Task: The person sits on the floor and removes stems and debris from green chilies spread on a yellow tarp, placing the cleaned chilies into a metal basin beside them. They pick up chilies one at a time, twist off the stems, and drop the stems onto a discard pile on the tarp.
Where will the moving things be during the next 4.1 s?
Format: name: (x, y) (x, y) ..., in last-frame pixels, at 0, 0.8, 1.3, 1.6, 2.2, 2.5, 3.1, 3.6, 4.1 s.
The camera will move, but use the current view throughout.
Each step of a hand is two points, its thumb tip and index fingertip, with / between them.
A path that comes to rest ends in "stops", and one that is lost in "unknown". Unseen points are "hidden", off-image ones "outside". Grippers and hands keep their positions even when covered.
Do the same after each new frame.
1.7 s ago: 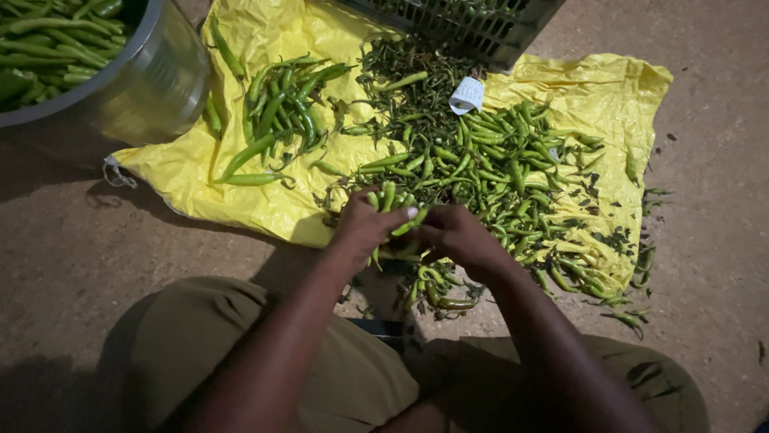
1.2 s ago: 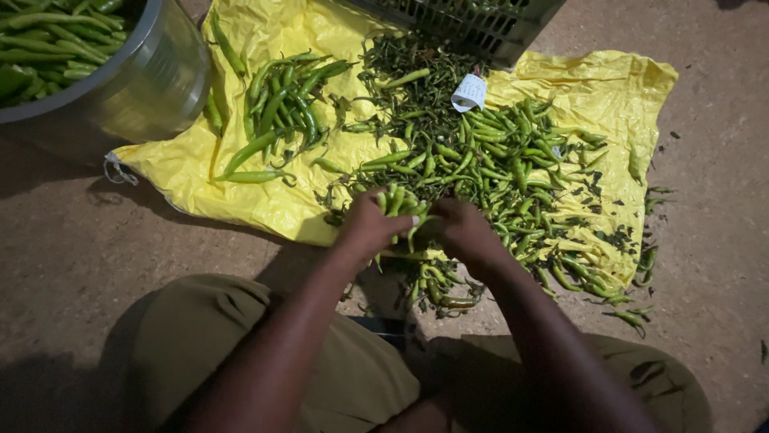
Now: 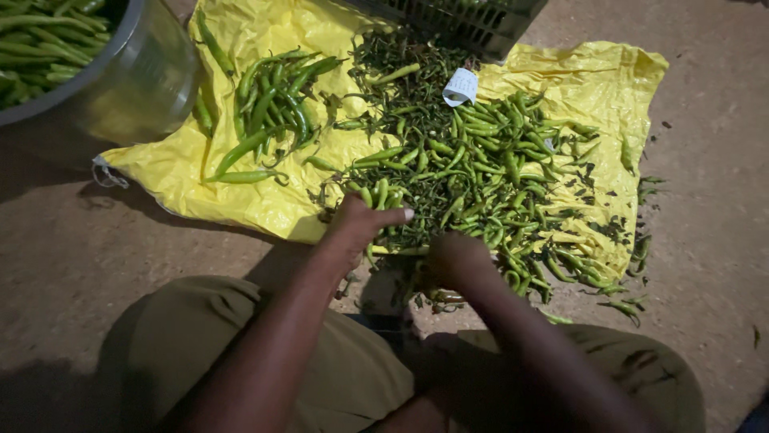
left hand: (409, 217)/(394, 212) (413, 216)/(405, 207) (407, 202)/(399, 192) (388, 189)/(386, 198) (388, 187)/(386, 194) (402, 207)/(396, 210) (407, 221)/(406, 218) (405, 211)/(401, 208) (412, 210)/(406, 205)
right hand: (424, 275)/(443, 259) (416, 230)/(423, 235) (427, 266)/(440, 262) (422, 271)/(432, 262) (421, 233)/(427, 230) (429, 211)/(426, 207) (417, 218)/(425, 220) (433, 200)/(432, 209) (436, 201)/(432, 210)

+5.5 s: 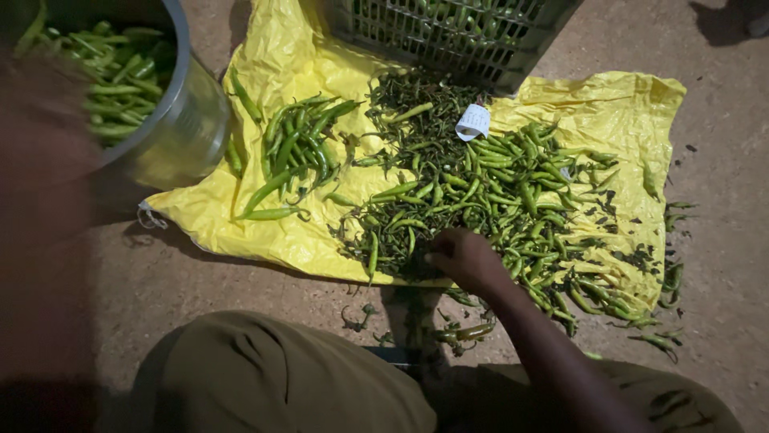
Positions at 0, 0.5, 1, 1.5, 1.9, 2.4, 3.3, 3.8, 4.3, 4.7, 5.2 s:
bunch of green chilies: hidden hidden (494, 152) (494, 152) (494, 152) (501, 165) (452, 151) (404, 256) (401, 245) (410, 268) (415, 261)
left hand: (64, 15)/(48, 2) (325, 148)/(272, 109) (391, 132)/(402, 97) (413, 142)/(411, 125) (470, 162)/(477, 141) (512, 197)/(508, 141) (455, 176)/(445, 143) (408, 275)/(410, 264) (404, 273)/(413, 259) (411, 296)/(409, 273) (422, 288)/(421, 283)
right hand: (429, 261)/(436, 251) (423, 266)/(430, 256) (415, 271)/(423, 262) (410, 274)/(419, 261) (407, 277)/(413, 257) (404, 288)/(406, 264) (408, 266)/(413, 255) (440, 223)/(427, 225) (439, 232)/(436, 242) (433, 242)/(436, 250) (442, 232)/(443, 231)

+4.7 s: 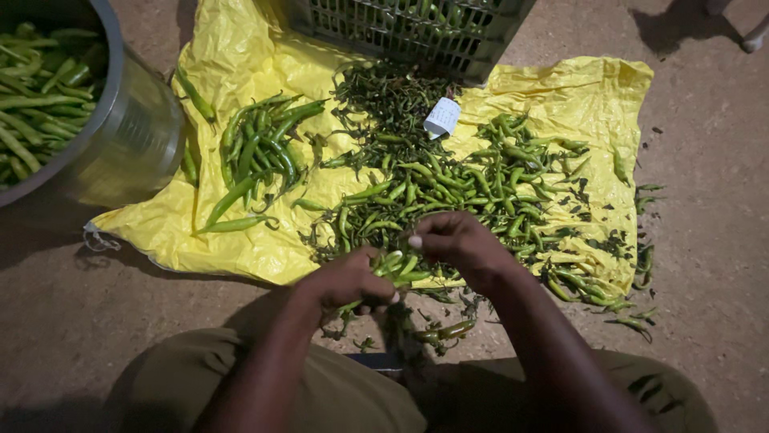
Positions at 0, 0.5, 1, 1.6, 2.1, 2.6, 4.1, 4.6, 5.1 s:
bunch of green chilies: (389, 268) (394, 260) (383, 236) (376, 234) (383, 236) (378, 238) (384, 248) (377, 241) (378, 253)
small curved green chili: hidden hidden hidden hidden hidden hidden hidden (417, 225) (454, 221)
left hand: (392, 296)/(389, 271) (403, 286)/(402, 281) (405, 237)/(396, 230) (392, 226)/(388, 223) (400, 236)/(395, 225) (397, 234)/(396, 228) (407, 250)/(401, 244) (400, 240)/(400, 233) (406, 251)/(413, 241)
right hand: (411, 240)/(415, 248) (420, 229)/(420, 228) (426, 223)/(427, 227) (445, 207)/(443, 200) (407, 228)/(402, 230) (423, 217)/(418, 221) (443, 216)/(443, 210) (433, 205)/(427, 216) (457, 196)/(447, 202)

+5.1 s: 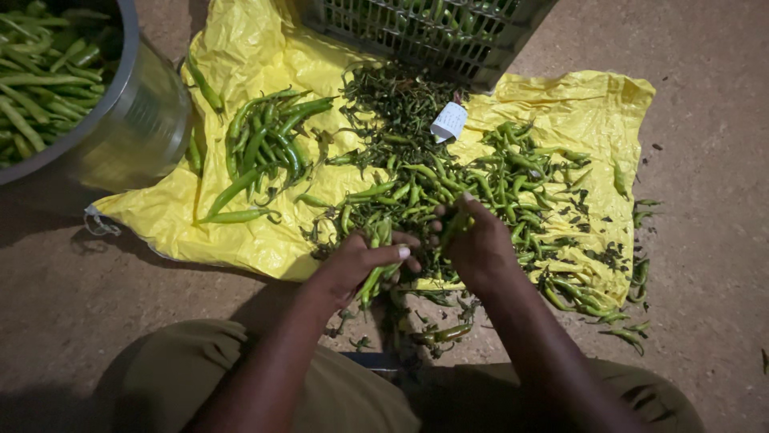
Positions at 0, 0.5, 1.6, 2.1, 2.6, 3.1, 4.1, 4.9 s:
bunch of green chilies: (377, 253) (383, 252) (389, 242) (389, 241) (395, 238) (392, 240) (386, 242) (390, 236)
small curved green chili: (454, 225) (431, 232) (419, 239) (400, 254) (426, 237) (416, 242) (439, 229) (412, 245)
left hand: (405, 253)/(412, 243) (417, 278)/(402, 249) (393, 268)/(386, 244) (388, 258)/(389, 247) (389, 264)/(392, 219) (374, 254)/(381, 214) (410, 270)/(399, 207) (375, 249)/(386, 205)
right hand: (458, 200)/(448, 206) (404, 249)/(401, 241) (391, 255)/(389, 249) (383, 258)/(395, 249) (403, 249)/(400, 248) (395, 257)/(398, 254) (409, 239)/(406, 236) (394, 247)/(393, 247)

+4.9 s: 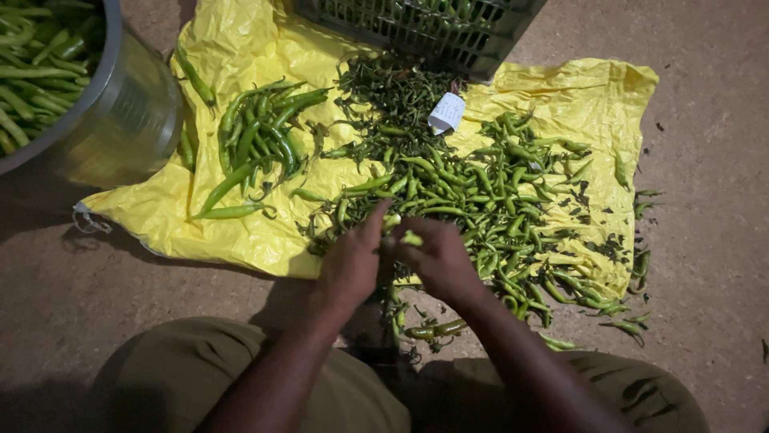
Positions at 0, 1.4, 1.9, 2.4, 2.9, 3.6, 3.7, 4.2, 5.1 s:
bunch of green chilies: (388, 230) (375, 236) (374, 238) (372, 239) (366, 222) (349, 223) (347, 221) (362, 224) (375, 246)
small curved green chili: (411, 239) (442, 220) (455, 211) (440, 221) (402, 247) (391, 256) (391, 254) (444, 213) (455, 207)
left hand: (373, 243)/(384, 198) (397, 230)/(397, 223) (396, 233)/(398, 232) (395, 236)/(384, 231) (386, 219)/(379, 213) (355, 204)/(356, 209) (356, 204)/(352, 206) (383, 225)/(385, 201) (375, 239)/(405, 219)
right hand: (392, 241)/(391, 241) (415, 231)/(411, 230) (424, 212)/(419, 212) (416, 224)/(428, 223) (399, 254)/(405, 244) (382, 266)/(387, 258) (388, 263)/(394, 257) (419, 212)/(418, 217) (427, 202)/(423, 215)

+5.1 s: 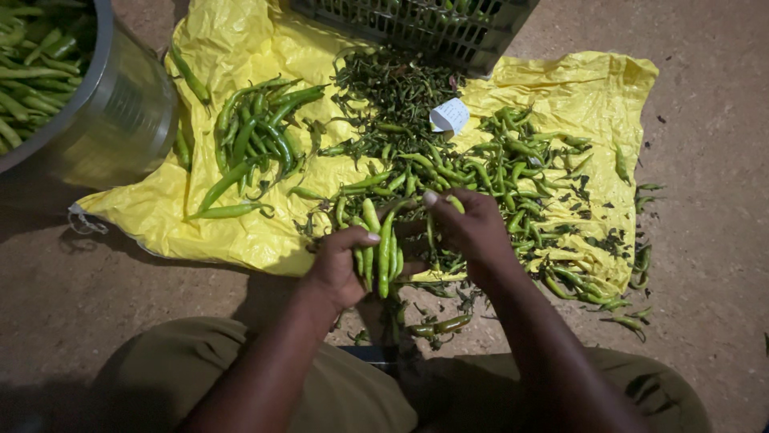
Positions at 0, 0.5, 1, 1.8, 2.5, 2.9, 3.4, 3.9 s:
bunch of green chilies: (375, 243) (371, 236) (364, 232) (369, 230) stops
small curved green chili: (454, 203) (414, 237) (408, 238) (421, 223) (433, 219) (428, 220) (453, 199) (447, 212)
left hand: (374, 237)/(404, 216) (360, 229)/(402, 193) (361, 224)/(391, 204) (390, 225)/(370, 213) (404, 234)/(363, 218) (393, 238)/(364, 221) (391, 229)/(397, 210) (343, 191)/(391, 192)
right hand: (426, 199)/(422, 211) (398, 246)/(406, 235) (396, 248)/(396, 238) (402, 227)/(405, 234) (411, 226)/(410, 226) (409, 226)/(405, 224) (438, 192)/(435, 211) (450, 184)/(428, 199)

